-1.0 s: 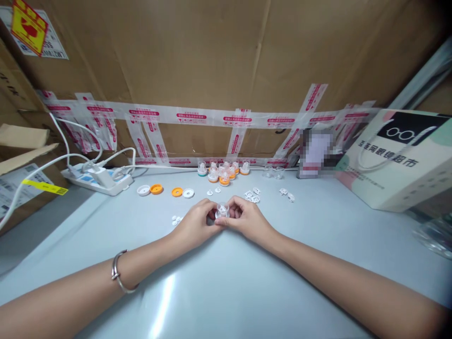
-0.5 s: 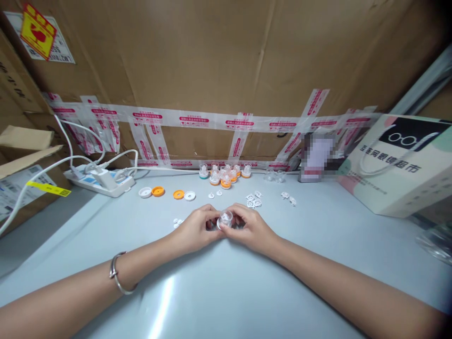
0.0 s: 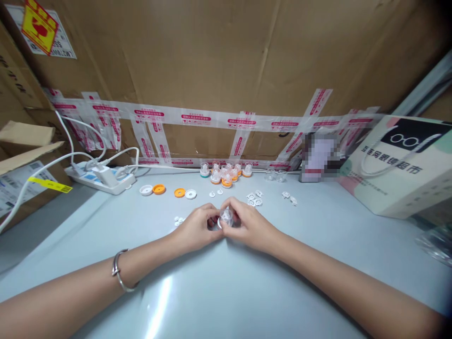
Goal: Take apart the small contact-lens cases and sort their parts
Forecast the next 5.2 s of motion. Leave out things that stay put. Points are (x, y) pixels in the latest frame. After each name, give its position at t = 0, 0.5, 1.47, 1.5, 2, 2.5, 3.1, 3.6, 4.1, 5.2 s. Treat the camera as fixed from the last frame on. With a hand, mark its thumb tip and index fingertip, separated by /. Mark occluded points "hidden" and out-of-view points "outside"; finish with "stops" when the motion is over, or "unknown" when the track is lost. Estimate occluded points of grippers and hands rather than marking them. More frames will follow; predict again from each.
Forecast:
clear plastic dome cover: (227, 216) (228, 216) (294, 179) stops
white lens basket holder: (227, 218) (227, 218) (226, 220) (226, 220) (226, 219) (230, 207) (231, 215) (227, 214) (226, 220) (226, 218)
left hand: (224, 231)/(225, 229) (224, 230)/(225, 230) (228, 233)/(228, 227) (228, 233)/(228, 227) (227, 231)/(224, 222) (228, 233)/(223, 223) (227, 223)/(232, 210) (223, 219)/(231, 211) (220, 224)/(226, 221) (226, 224)/(228, 215)
right hand: (222, 225)/(224, 211) (221, 225)/(224, 215) (285, 183)/(297, 175) (285, 182)/(298, 174) (224, 226)/(226, 218) (230, 214)/(223, 215) (228, 224)/(234, 217) (232, 213)/(224, 209) (228, 223)/(222, 216) (230, 215)/(238, 218)

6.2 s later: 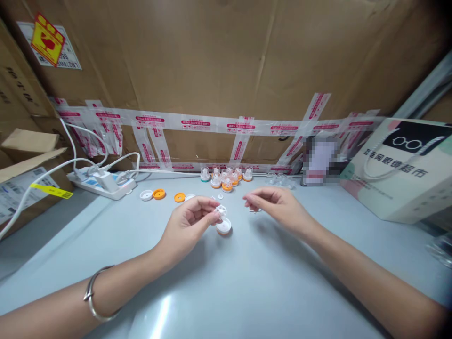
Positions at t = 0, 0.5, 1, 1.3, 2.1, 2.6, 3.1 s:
white lens basket holder: (220, 210) (225, 217) (230, 224) (231, 224) (229, 219) (231, 236) (234, 234)
left hand: (219, 213)/(220, 207) (222, 228)/(232, 216) (218, 232)/(233, 220) (219, 230)/(234, 218) (235, 232)/(233, 218) (242, 250)/(235, 232) (240, 248)/(235, 229)
right hand: (249, 199)/(245, 202) (228, 220)/(225, 220) (235, 218)/(234, 224) (234, 215)/(232, 223) (231, 223)/(235, 222) (235, 241)/(242, 242) (237, 242)/(243, 237)

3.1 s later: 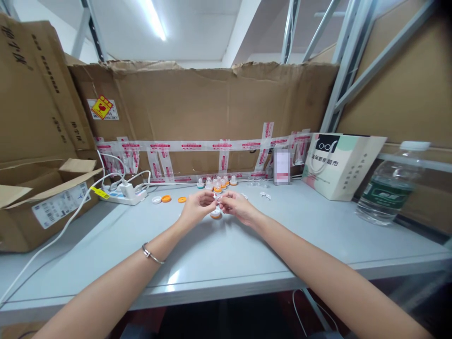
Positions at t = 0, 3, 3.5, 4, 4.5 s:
left hand: (220, 203)/(218, 198) (204, 197)/(204, 183) (218, 220)/(212, 213) (217, 217)/(212, 213) (216, 216)/(213, 207)
right hand: (218, 199)/(222, 200) (234, 177)/(231, 167) (212, 216)/(216, 212) (212, 216)/(215, 212) (214, 207)/(216, 205)

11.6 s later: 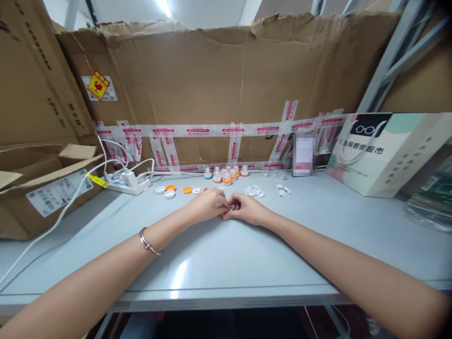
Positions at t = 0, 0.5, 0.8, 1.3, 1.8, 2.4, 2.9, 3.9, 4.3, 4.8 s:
left hand: (229, 211)/(227, 213) (193, 193)/(193, 195) (187, 202)/(185, 206) (219, 207)/(219, 206) (222, 210)/(220, 211) (222, 210)/(220, 211) (223, 211)/(218, 211) (191, 189)/(191, 191) (154, 200)/(154, 202) (179, 194)/(176, 196)

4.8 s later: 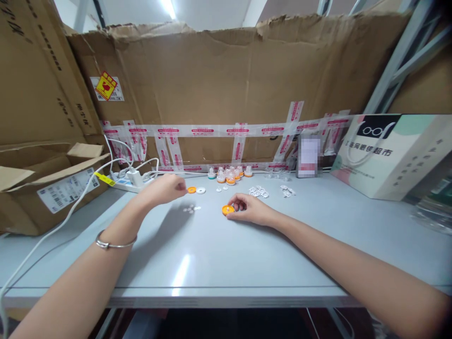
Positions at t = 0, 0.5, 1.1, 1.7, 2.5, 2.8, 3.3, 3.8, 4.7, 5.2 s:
orange round case cap: (228, 210) (227, 198) (192, 193) (194, 193) (193, 193) (192, 193) (194, 194) (194, 194) (194, 194) hidden
small white disc: hidden (228, 210) (227, 211) (224, 190) (223, 190) (223, 190) (223, 190) (223, 190) hidden hidden
orange-based contact-lens case: (231, 181) (231, 181) (231, 181) (231, 181) (230, 179) (229, 178) (226, 206) (227, 207) stops
clear plastic dome cover: (231, 176) (231, 176) (231, 176) (231, 176) (230, 174) (230, 172) (227, 200) (228, 201) (234, 187) (279, 166)
left hand: (185, 193)/(182, 196) (221, 201)/(229, 197) (186, 192)/(188, 194) (190, 193)/(190, 197) (185, 186)/(186, 189) (189, 185)/(190, 187) (233, 218)/(227, 204) (232, 218)/(225, 214) (227, 196)/(232, 179) (227, 203)/(228, 186)
right hand: (229, 217)/(229, 208) (228, 204)/(228, 195) (227, 213)/(228, 209) (224, 192)/(224, 191) (228, 178)/(233, 176) (226, 176)/(233, 176) (225, 211)/(232, 205) (222, 210)/(232, 206) (232, 195)/(228, 183) (279, 165)/(285, 163)

